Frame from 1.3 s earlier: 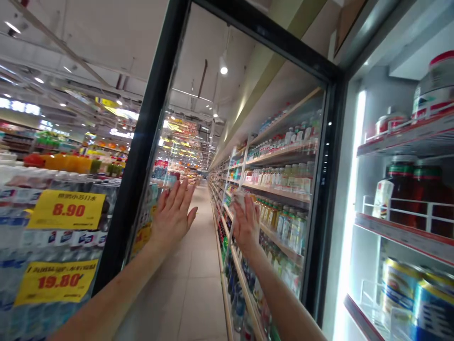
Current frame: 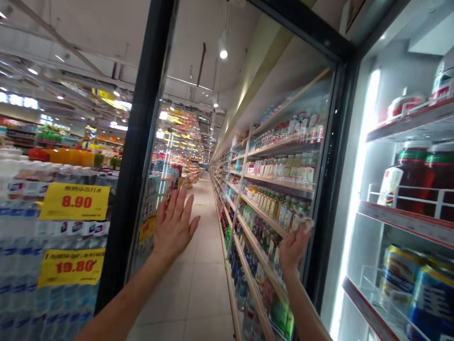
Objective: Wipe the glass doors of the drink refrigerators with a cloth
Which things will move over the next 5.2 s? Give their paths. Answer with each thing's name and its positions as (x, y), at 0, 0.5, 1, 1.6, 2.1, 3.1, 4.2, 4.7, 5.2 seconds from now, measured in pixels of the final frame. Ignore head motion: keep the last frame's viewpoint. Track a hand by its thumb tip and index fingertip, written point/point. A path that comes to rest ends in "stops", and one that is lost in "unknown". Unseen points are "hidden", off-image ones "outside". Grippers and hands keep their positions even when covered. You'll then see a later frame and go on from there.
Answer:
small white cloth: (305, 226) (293, 238) (298, 242) (292, 252) (308, 233) (303, 208) (260, 189) (259, 174) (317, 182)
black-framed glass refrigerator door: (228, 194) (233, 200) (231, 204) (232, 203) (231, 203) (231, 201) (232, 199) (232, 196) (232, 190)
left hand: (197, 214)/(193, 194) (208, 242)/(207, 223) (206, 242)/(207, 223) (206, 243)/(207, 224) (205, 243)/(208, 224) (204, 241)/(207, 223) (173, 225)/(172, 206) (172, 226)/(172, 206) (188, 201)/(192, 181)
right hand: (289, 232)/(297, 220) (273, 244)/(282, 231) (280, 249)/(288, 236) (273, 262)/(282, 249) (294, 241)/(302, 230) (282, 217)/(289, 205) (249, 211)/(251, 197) (248, 195)/(251, 178) (299, 187)/(310, 176)

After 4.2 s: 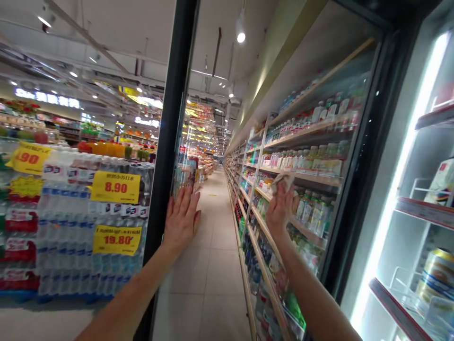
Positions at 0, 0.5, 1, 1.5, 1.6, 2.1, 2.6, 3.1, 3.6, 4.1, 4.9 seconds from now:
small white cloth: (282, 181) (283, 166) (347, 176) (358, 152) (340, 136) (337, 118) (285, 94) (199, 114) (237, 138) (253, 150) (246, 206)
black-framed glass refrigerator door: (254, 189) (254, 187) (255, 180) (254, 176) (255, 177) (256, 177) (255, 175) (258, 174) (259, 174) (260, 182) (256, 185)
left hand: (198, 211)/(199, 193) (198, 211)/(199, 193) (213, 189)/(217, 170) (223, 176)/(221, 155) (222, 175)/(221, 154) (220, 174)/(220, 152) (218, 175)/(218, 153) (181, 156)/(171, 126) (184, 178)/(182, 153) (212, 183)/(209, 159) (222, 200)/(225, 178)
right hand: (270, 203)/(272, 188) (270, 186)/(274, 170) (325, 181)/(338, 169) (340, 159)/(355, 143) (327, 150)/(338, 134) (321, 134)/(325, 117) (280, 121)/(280, 102) (216, 133)/(202, 119) (240, 161)/(229, 148) (257, 173)/(248, 160) (256, 223)/(247, 213)

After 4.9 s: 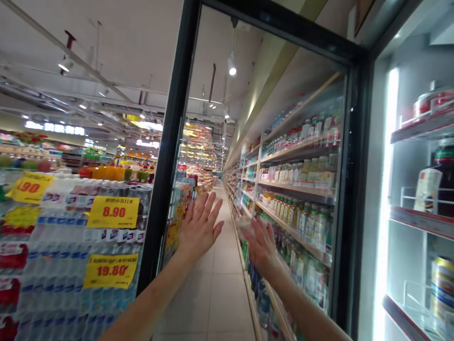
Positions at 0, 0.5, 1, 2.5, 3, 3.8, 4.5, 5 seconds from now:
small white cloth: (245, 225) (266, 211) (286, 210) (261, 196) (272, 185) (317, 163) (307, 152) (266, 133)
left hand: (221, 221)/(222, 200) (225, 221)/(223, 201) (226, 221)/(225, 201) (224, 220)/(224, 201) (224, 220)/(223, 201) (216, 208)/(215, 188) (211, 203)/(209, 183) (184, 195)/(175, 171)
right hand: (256, 243)/(246, 233) (270, 232)/(266, 218) (289, 229)/(288, 215) (270, 210)/(265, 196) (278, 200)/(274, 187) (303, 175)/(310, 160) (296, 164)/(302, 148) (258, 152)/(255, 135)

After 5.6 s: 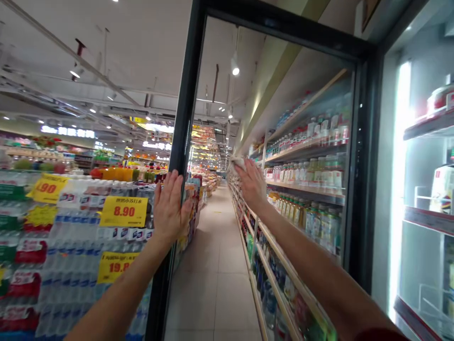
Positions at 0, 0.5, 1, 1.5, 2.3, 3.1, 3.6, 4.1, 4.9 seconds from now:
small white cloth: (238, 165) (277, 167) (287, 187) (335, 220) (282, 235) (341, 205) (336, 189) (333, 196) (254, 255)
black-framed glass refrigerator door: (262, 199) (262, 200) (258, 203) (257, 203) (256, 203) (258, 204) (257, 204) (258, 202) (257, 209)
left hand: (188, 199)/(180, 177) (227, 219)/(225, 196) (230, 220)/(228, 199) unknown
right hand: (240, 186)/(230, 175) (273, 189)/(268, 175) (278, 211)/(279, 193) (319, 232)/(329, 217) (283, 249)/(280, 233) (327, 211)/(340, 201) (324, 200)/(331, 186) (320, 205)/(326, 191) (258, 271)/(250, 255)

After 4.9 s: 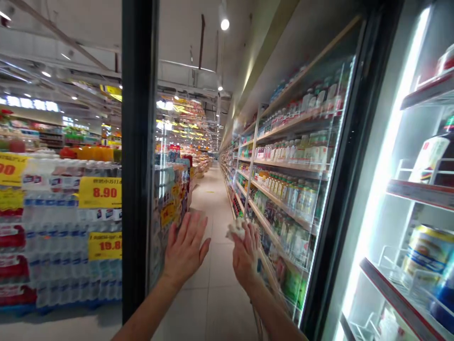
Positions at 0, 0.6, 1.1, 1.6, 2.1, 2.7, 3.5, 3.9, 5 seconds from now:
small white cloth: (238, 229) (230, 233) (245, 231) (238, 231) (239, 222) (238, 213) (311, 193) (288, 191) (280, 174)
right hand: (241, 243)/(233, 230) (236, 246)/(225, 237) (248, 245)/(241, 233) (241, 242)/(233, 233) (244, 236)/(235, 226) (243, 227)/(234, 215) (298, 204)/(308, 191) (281, 206)/(282, 193) (281, 192)/(279, 176)

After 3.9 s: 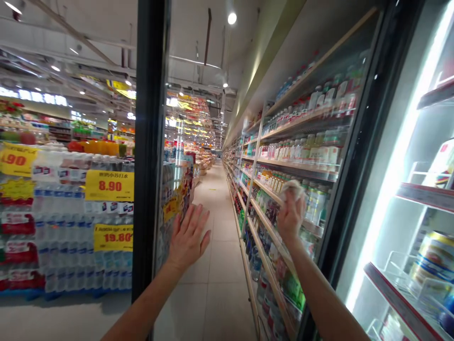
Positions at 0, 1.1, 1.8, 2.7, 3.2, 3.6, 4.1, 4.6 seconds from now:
small white cloth: (292, 190) (285, 173) (265, 139) (227, 210) (189, 148) (206, 171) (208, 178) (206, 170)
black-framed glass refrigerator door: (247, 185) (247, 185) (250, 184) (255, 184) stops
left hand: (209, 231)/(207, 213) (209, 230)/(208, 212) (206, 228)/(206, 211) (226, 228)/(235, 212) (213, 169)/(208, 155) (216, 197)/(219, 186) (211, 204)/(220, 192) (213, 193)/(220, 181)
right hand: (285, 205)/(286, 192) (286, 191)/(284, 175) (257, 167)/(257, 147) (265, 183)/(267, 167) (265, 186)/(264, 171) (263, 186)/(263, 171) stops

